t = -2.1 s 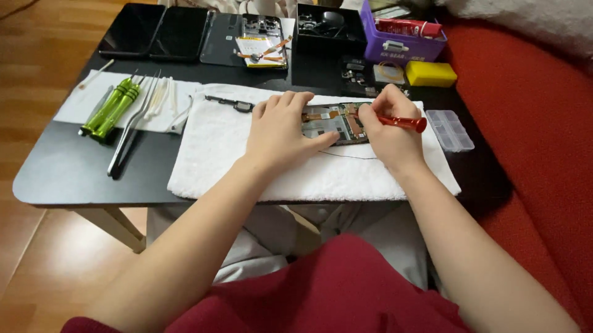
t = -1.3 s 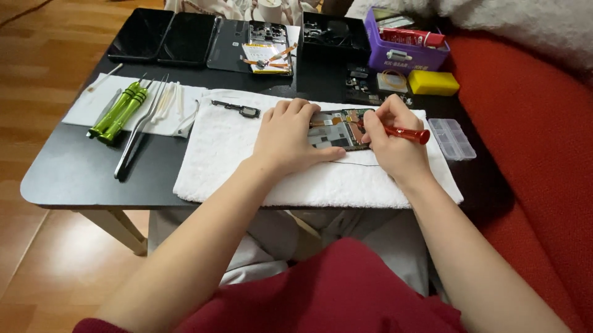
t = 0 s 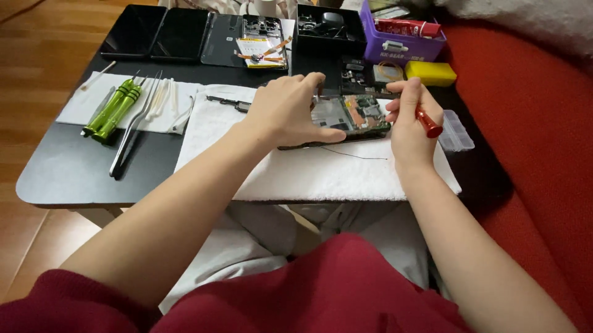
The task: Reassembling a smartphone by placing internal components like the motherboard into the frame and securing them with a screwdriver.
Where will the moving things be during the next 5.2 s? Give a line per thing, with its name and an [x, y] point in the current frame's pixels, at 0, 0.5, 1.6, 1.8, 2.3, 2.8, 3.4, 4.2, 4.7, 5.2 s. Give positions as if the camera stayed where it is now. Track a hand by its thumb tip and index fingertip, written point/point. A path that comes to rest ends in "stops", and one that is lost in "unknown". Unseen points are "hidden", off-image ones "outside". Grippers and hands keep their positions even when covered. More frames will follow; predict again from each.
red precision screwdriver: [423, 117] [417, 114] [373, 116] [380, 109] [461, 98] [565, 102] [439, 86] [396, 130] [386, 136] [393, 136]
phone frame with motherboard: [335, 117] [336, 77] [320, 79] [315, 77] [302, 74] [346, 132] [341, 131] stops
display panel with orange flex cable: [324, 142] [324, 142] [328, 124] [328, 125] [370, 116] [452, 52] [338, 86] [201, 28] [206, 36] [213, 44]
left hand: [345, 139]/[320, 80] [344, 98]/[319, 56] [324, 85]/[300, 78] [321, 81]/[298, 79] [302, 77]/[285, 73] [351, 152]/[334, 107] [285, 62]/[288, 72] [171, 65]/[207, 51] [192, 51]/[191, 51] [189, 60]/[190, 54]
right hand: [416, 78]/[388, 87] [404, 88]/[392, 93] [344, 125]/[360, 103] [340, 131]/[361, 103] [417, 94]/[438, 77] [524, 61]/[554, 72] [404, 66]/[423, 71] [362, 141]/[387, 118] [356, 154]/[381, 122] [366, 141]/[390, 122]

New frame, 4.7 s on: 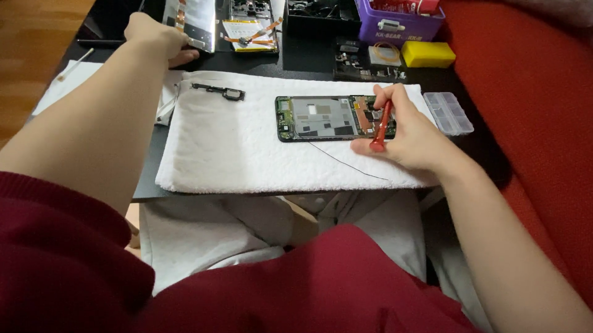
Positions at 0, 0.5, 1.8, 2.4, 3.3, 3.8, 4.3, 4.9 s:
red precision screwdriver: [384, 124] [391, 124] [358, 122] [364, 99] [369, 115] stops
display panel with orange flex cable: [190, 20] [199, 29] [193, 30] stops
thin black antenna cable: [345, 164] [345, 164] [311, 117] [315, 110] [328, 113] stops
left hand: [176, 37]/[175, 38] [174, 47]/[175, 41] [273, 119]/[283, 101] [277, 116]/[290, 118] [290, 121]/[291, 115] [292, 120]/[293, 113] [288, 119]/[294, 110] [279, 118]/[288, 105]
right hand: [353, 144]/[378, 110] [363, 131]/[388, 110] [329, 116]/[344, 100] [351, 92]/[360, 80] [356, 106]/[367, 94] stops

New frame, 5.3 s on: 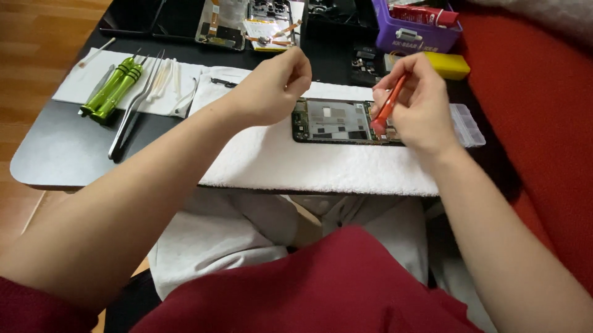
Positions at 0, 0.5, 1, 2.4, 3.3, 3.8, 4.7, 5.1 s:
red precision screwdriver: [391, 102] [371, 86] [357, 85] [462, 96] [445, 95] [409, 57] [424, 65] [419, 70]
thin black antenna cable: [341, 88] [308, 60] [291, 78] hidden hidden hidden hidden hidden
left hand: [301, 79]/[301, 86] [255, 66]/[256, 56] [231, 76]/[238, 65] [285, 112]/[304, 78] [332, 144]/[312, 85] [333, 145]/[316, 89] stops
right hand: [377, 95]/[392, 80] [359, 86]/[368, 71] [350, 81]/[354, 70] [439, 82]/[439, 97] [425, 82]/[420, 95] [384, 68]/[397, 85] [389, 93]/[402, 97] [381, 88]/[389, 107]

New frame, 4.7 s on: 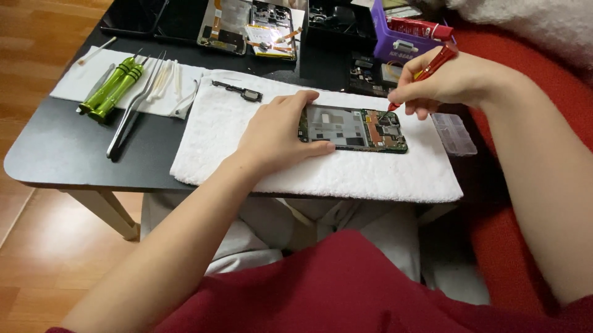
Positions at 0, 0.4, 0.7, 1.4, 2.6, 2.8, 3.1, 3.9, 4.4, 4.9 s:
right hand: [388, 100]/[401, 104] [381, 95]/[388, 114] [384, 78]/[394, 103] [397, 111]/[390, 115] [402, 109]/[391, 107] [392, 107]/[394, 109] [385, 82]/[387, 106] [390, 107]/[392, 112] [386, 99]/[413, 104] [403, 112]/[396, 114]

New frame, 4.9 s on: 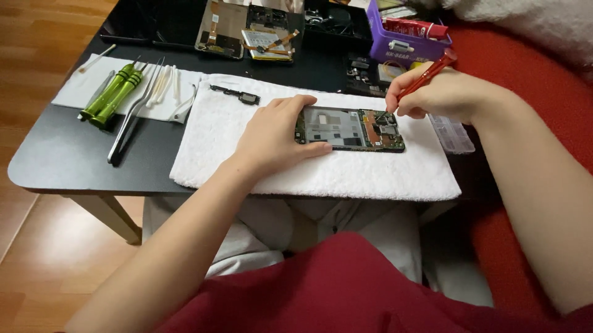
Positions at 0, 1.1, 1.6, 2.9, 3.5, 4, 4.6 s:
red precision screwdriver: [421, 80] [386, 106] [381, 113] [388, 108] [385, 111] [378, 115] [375, 118]
right hand: [399, 112]/[392, 114] [381, 127]/[381, 120] [384, 128]/[383, 124] [386, 120]/[387, 124] [378, 125]/[378, 118] stops

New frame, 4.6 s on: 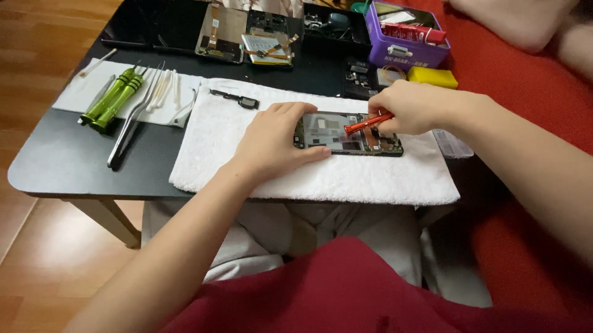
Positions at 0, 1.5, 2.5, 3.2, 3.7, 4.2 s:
red precision screwdriver: [374, 121] [374, 122] [371, 119] [371, 119] [447, 80] [495, 82]
right hand: [379, 131]/[380, 125] [381, 131]/[379, 125] [376, 130]/[378, 125] [373, 129]/[380, 124] [415, 99]/[424, 100] [455, 99]/[471, 107]

